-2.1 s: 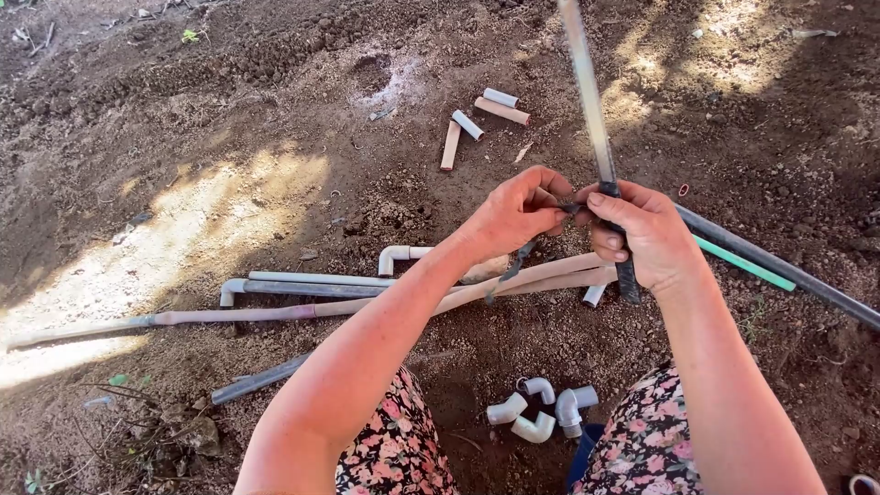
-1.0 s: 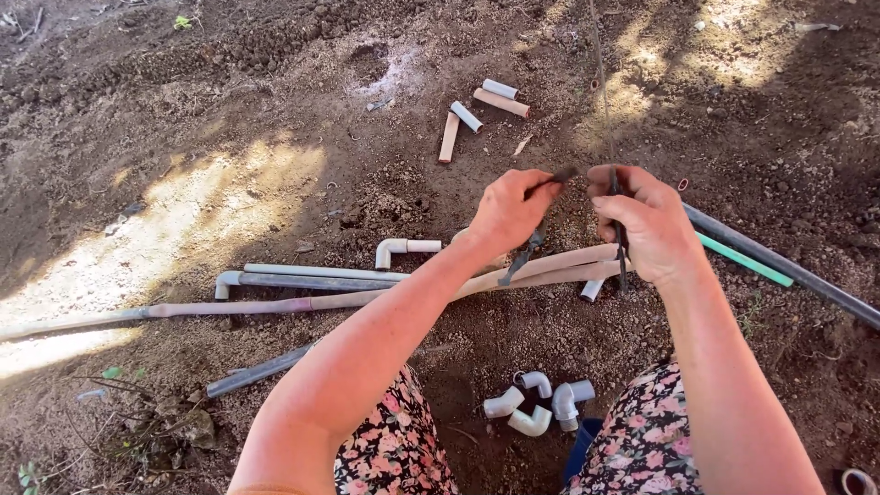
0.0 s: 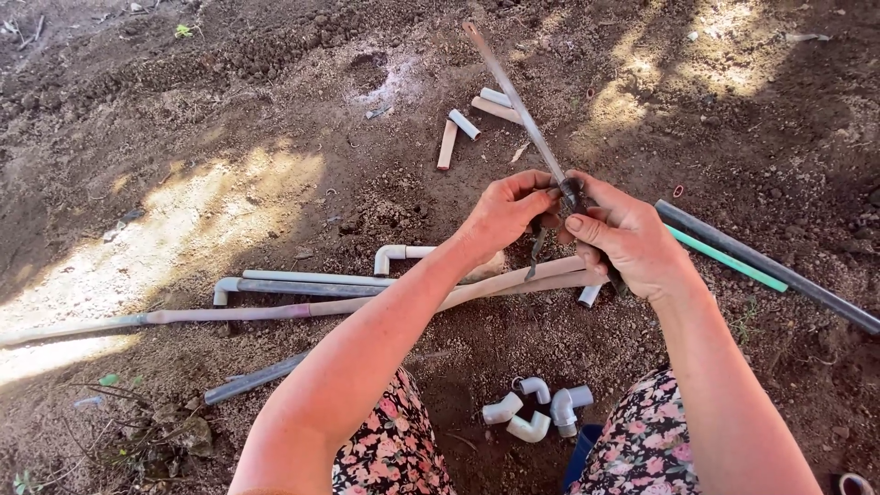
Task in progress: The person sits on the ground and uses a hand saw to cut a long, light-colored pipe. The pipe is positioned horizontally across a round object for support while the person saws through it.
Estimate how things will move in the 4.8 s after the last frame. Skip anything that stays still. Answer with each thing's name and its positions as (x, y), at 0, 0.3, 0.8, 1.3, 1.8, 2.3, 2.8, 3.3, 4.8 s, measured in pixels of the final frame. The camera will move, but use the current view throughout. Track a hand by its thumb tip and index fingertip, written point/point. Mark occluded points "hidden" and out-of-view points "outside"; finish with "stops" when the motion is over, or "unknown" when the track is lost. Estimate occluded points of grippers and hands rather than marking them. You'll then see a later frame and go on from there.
hacksaw blade with black wrapped handle: (545, 154) (547, 144) (546, 147) (531, 160) (543, 146) (542, 153) (659, 171) (629, 236) hidden
black rubber strip: (536, 241) (536, 242) (505, 268) (504, 263) (509, 261) (485, 266) (515, 220) (583, 265) (644, 317)
half dark grey, half tan pipe: (448, 300) (448, 300) (448, 300) (448, 300) (448, 300) (448, 300) (448, 300) (448, 300) (414, 315)
left hand: (555, 196)/(561, 190) (558, 197)/(563, 192) (555, 197)/(560, 192) (553, 198)/(555, 195) (557, 193)/(557, 191) (558, 204)/(557, 199) (539, 226)/(541, 226) (592, 289)/(590, 293) (382, 322)/(379, 328)
right hand: (572, 222)/(573, 177) (573, 217)/(574, 176) (574, 215)/(579, 173) (585, 213)/(565, 182) (571, 216)/(582, 171) (575, 221)/(576, 183) (632, 216)/(635, 207) (611, 300)/(619, 287) unknown

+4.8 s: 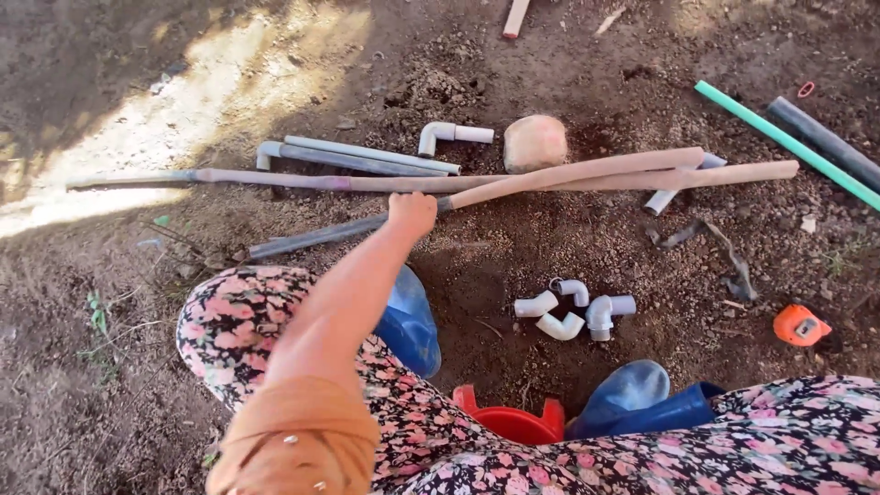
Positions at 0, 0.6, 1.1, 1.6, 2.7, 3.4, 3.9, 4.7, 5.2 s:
hacksaw blade with black wrapped handle: hidden hidden outside (852, 128) (854, 238) (621, 223) (607, 180) (575, 164) (563, 115)
long light pinkish pipe with purple joint: (419, 184) (419, 184) (419, 184) (419, 184) (428, 182) (440, 160) (432, 140) (433, 136) (429, 150)
half dark grey, half tan pipe: (461, 201) (464, 227) (478, 249) (493, 268) (495, 213) stops
left hand: (426, 206)/(422, 213) (422, 223)/(422, 224) (426, 239)/(432, 240) (498, 277)/(496, 255) (508, 183)/(511, 165) (506, 164)/(509, 143) (520, 139)/(526, 117) (550, 127)/(552, 114) (546, 132)/(553, 132)

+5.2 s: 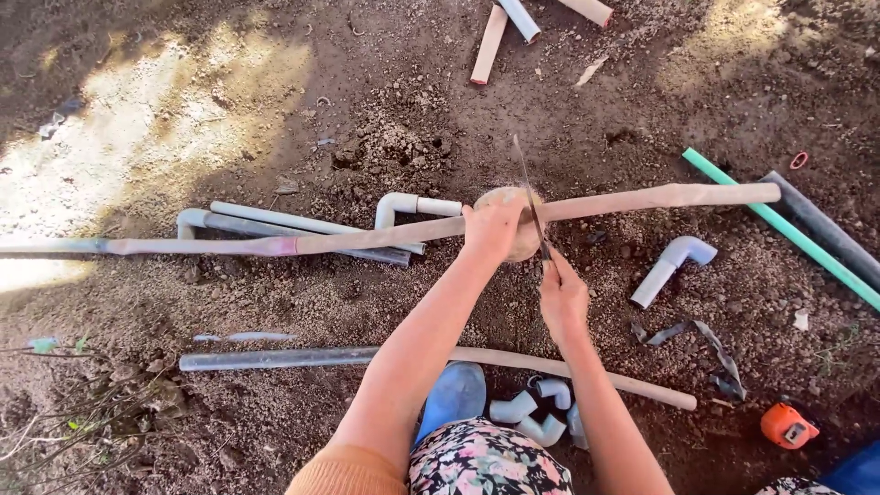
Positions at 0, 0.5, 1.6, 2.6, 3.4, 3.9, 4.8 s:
hacksaw blade with black wrapped handle: (533, 213) (545, 274) (540, 242) (532, 201) (537, 217) (549, 272) (546, 274)
right hand: (550, 267)/(547, 254) (556, 332)/(562, 311) (543, 295)/(548, 276) (543, 253)/(544, 233) (544, 275)/(550, 257) (551, 333)/(560, 312) (553, 341)/(561, 318)

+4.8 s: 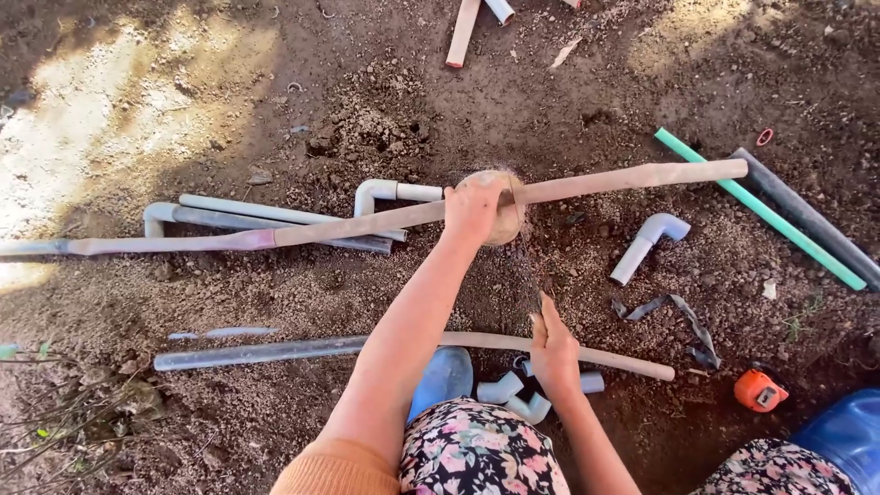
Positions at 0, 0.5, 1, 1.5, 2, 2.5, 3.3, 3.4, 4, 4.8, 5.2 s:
hacksaw blade with black wrapped handle: (528, 253) (510, 172) (529, 249) (518, 202) (521, 233) (520, 230) (514, 186) (512, 180) (522, 237) (527, 255) (509, 175)
left hand: (496, 192)/(502, 190) (494, 199)/(501, 189) (496, 202)/(500, 192) (494, 202)/(503, 189) (495, 194)/(504, 186) (494, 197)/(502, 192) (501, 203)/(497, 180) (503, 200)/(494, 179) (492, 207)/(492, 179) stops
right hand: (537, 318)/(544, 295) (519, 235)/(524, 214) (537, 312)/(544, 290) (524, 262)/(531, 243) (528, 290)/(533, 270) (532, 292)/(536, 270) (523, 245)/(527, 223) (525, 245)/(529, 224) (533, 296)/(537, 273) (537, 316)/(544, 293) (520, 234)/(523, 207)

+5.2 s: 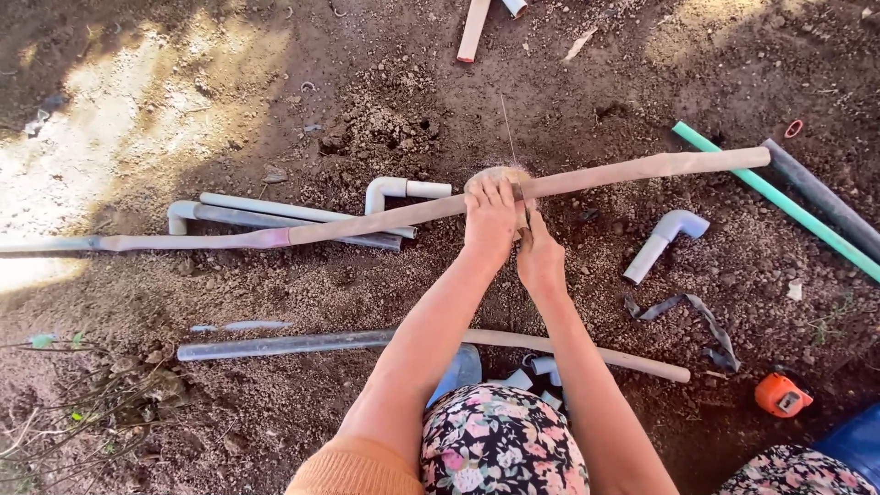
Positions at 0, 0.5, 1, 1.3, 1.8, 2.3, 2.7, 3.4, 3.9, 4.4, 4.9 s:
hacksaw blade with black wrapped handle: (518, 172) (532, 254) (513, 168) (529, 235) (518, 175) (527, 233) (523, 205) (532, 255) (515, 172) (533, 255) (517, 173)
right hand: (529, 232)/(533, 204) (544, 315)/(549, 292) (525, 225)/(531, 198) (535, 296)/(542, 271) (530, 233)/(532, 210) (537, 296)/(541, 272) (531, 264)/(539, 242) (542, 317)/(550, 294) (525, 226)/(531, 199) (542, 319)/(548, 296) (526, 228)/(529, 203)

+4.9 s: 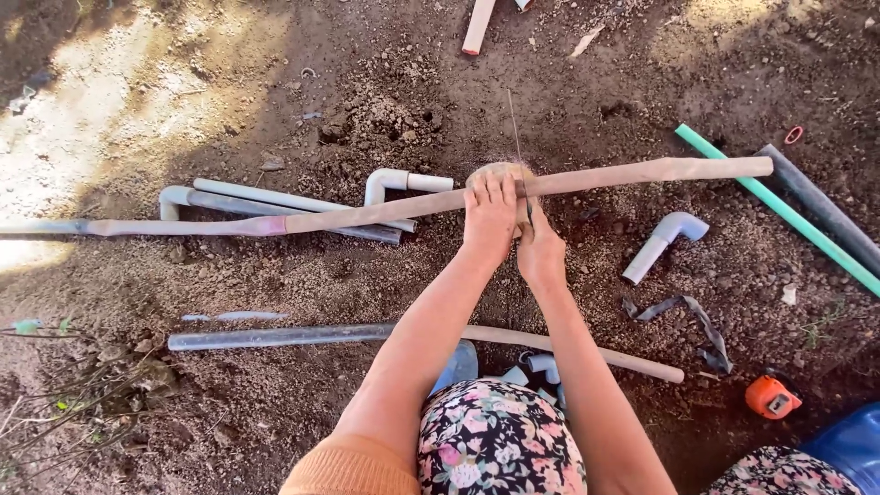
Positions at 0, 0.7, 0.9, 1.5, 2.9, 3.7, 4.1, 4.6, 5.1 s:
hacksaw blade with black wrapped handle: (521, 168) (526, 200) (520, 163) (536, 251) (523, 172) (528, 214) (524, 175) (534, 248) (522, 167)
right hand: (529, 224)/(533, 198) (532, 256)/(539, 237) (526, 220)/(530, 192) (537, 310)/(547, 286) (527, 225)/(535, 207) (535, 274)/(543, 256) (523, 229)/(533, 208) (537, 305)/(547, 286) (525, 223)/(531, 197)

